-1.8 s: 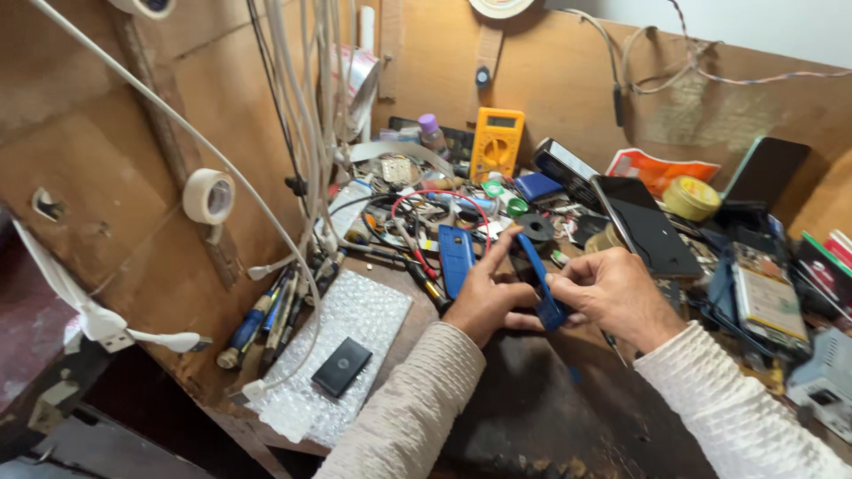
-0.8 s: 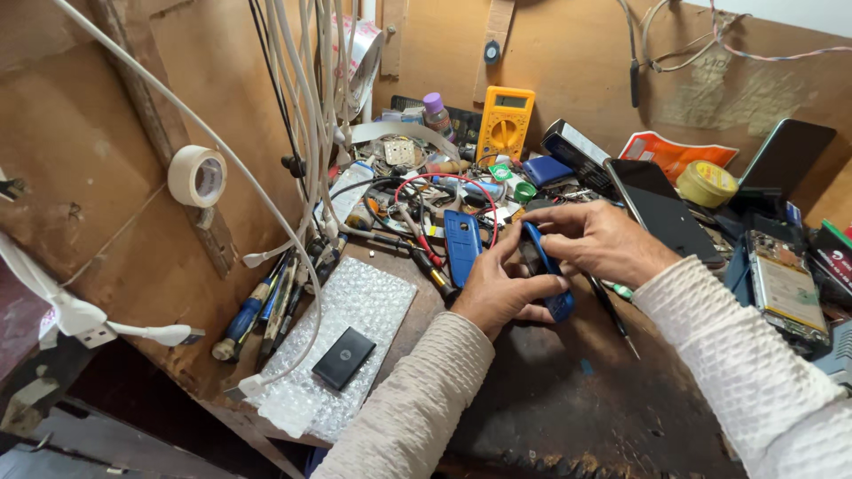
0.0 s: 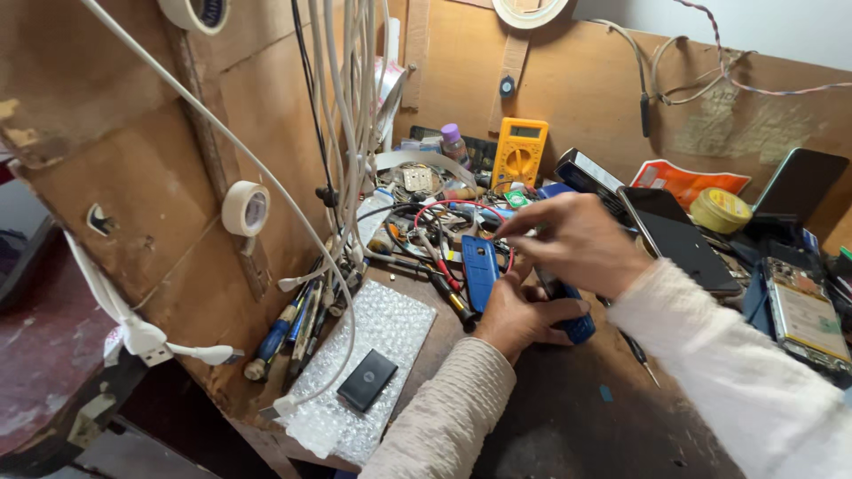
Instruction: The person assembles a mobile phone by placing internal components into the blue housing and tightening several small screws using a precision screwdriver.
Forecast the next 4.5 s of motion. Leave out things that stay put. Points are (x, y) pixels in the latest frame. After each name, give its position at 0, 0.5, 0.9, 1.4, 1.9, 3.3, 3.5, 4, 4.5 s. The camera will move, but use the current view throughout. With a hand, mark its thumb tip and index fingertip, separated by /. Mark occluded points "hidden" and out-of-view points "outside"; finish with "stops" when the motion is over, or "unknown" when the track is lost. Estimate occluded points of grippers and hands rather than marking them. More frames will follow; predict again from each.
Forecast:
blue keypad phone: (567, 309) (565, 307) (563, 305) (560, 304) (561, 287) (559, 295) stops
metal pry tool with blue band: hidden hidden hidden (453, 223) (581, 204) (637, 328) (642, 340) (644, 349) hidden
left hand: (581, 309)/(559, 256) (576, 319)/(556, 267) (570, 312)/(563, 274) (573, 299)/(555, 252) (574, 299)/(539, 237) (567, 284)/(541, 255) (570, 286)/(541, 257) (574, 286)/(544, 252) (573, 285)/(542, 249)
right hand: (517, 245)/(507, 238) (452, 256)/(458, 250) (460, 251)/(467, 231) (472, 213)/(460, 212) (605, 193)/(600, 176) (630, 334)/(625, 301) (617, 334)/(619, 304) (615, 340)/(616, 311) (611, 342)/(610, 312)

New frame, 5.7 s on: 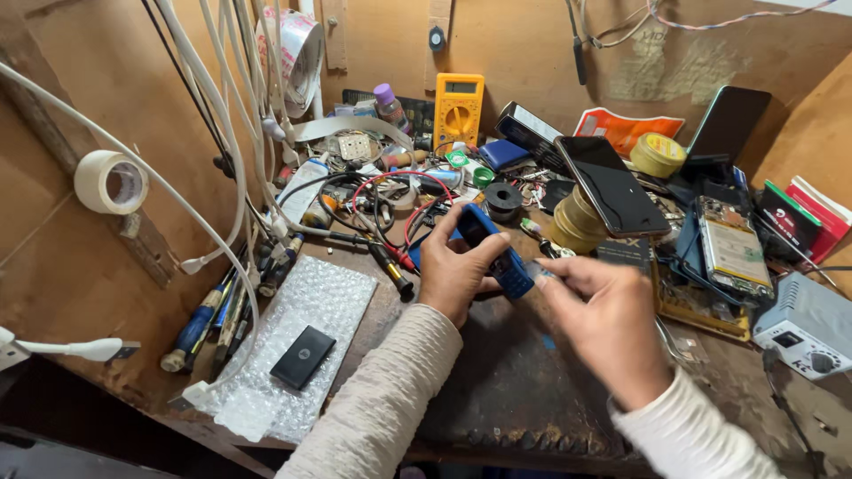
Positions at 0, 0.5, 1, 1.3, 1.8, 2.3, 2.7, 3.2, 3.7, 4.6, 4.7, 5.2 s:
blue keypad phone: (495, 250) (499, 252) (500, 250) (499, 249) (496, 251) (496, 250) (497, 253) (492, 250) (500, 250) (507, 246) (513, 239) (499, 231)
metal pry tool with blue band: (552, 281) (564, 292) (565, 299) (562, 302) (558, 296) (555, 291) (551, 291) (546, 292) (571, 311) hidden hidden hidden
left hand: (505, 237)/(477, 204) (509, 239)/(481, 194) (504, 237)/(477, 197) (505, 237)/(476, 198) (505, 237)/(477, 203) (507, 236)/(475, 199) (507, 236)/(475, 200) (503, 239)/(473, 198) (501, 236)/(476, 196) (505, 230)/(488, 209) (495, 222)/(496, 208) (482, 212)/(489, 190)
right hand: (541, 278)/(537, 260) (545, 289)/(543, 266) (551, 296)/(554, 268) (547, 295)/(548, 266) (541, 299)/(542, 268) (549, 291)/(542, 270) (548, 299)/(547, 267) (541, 288)/(532, 270) (567, 290)/(559, 280) (546, 266)/(541, 245) (557, 260)/(545, 243) (551, 250)/(528, 245)

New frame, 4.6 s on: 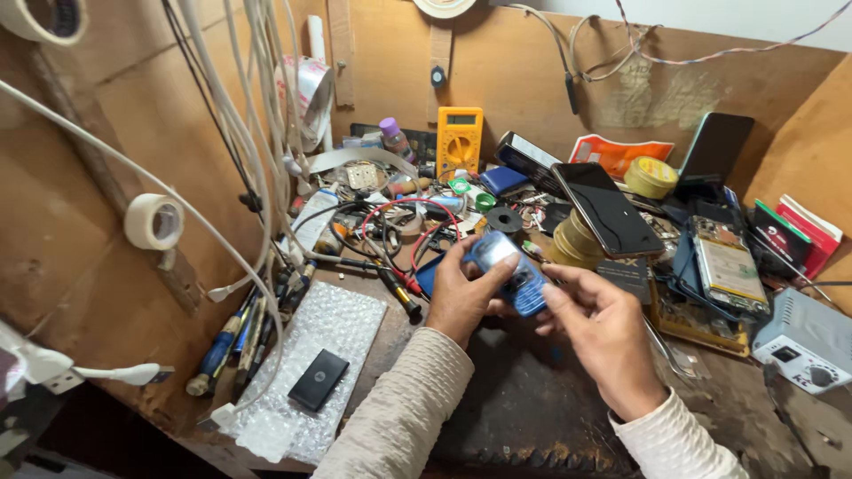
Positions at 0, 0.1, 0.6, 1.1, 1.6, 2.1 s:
left hand: (509, 257)/(492, 238) (500, 250)/(500, 237) (487, 241)/(493, 220) (487, 243)/(500, 233) (491, 246)/(508, 246) (498, 253)/(507, 248)
right hand: (549, 291)/(543, 271) (559, 284)/(547, 269) (552, 275)/(531, 271) (530, 296)/(521, 265) stops

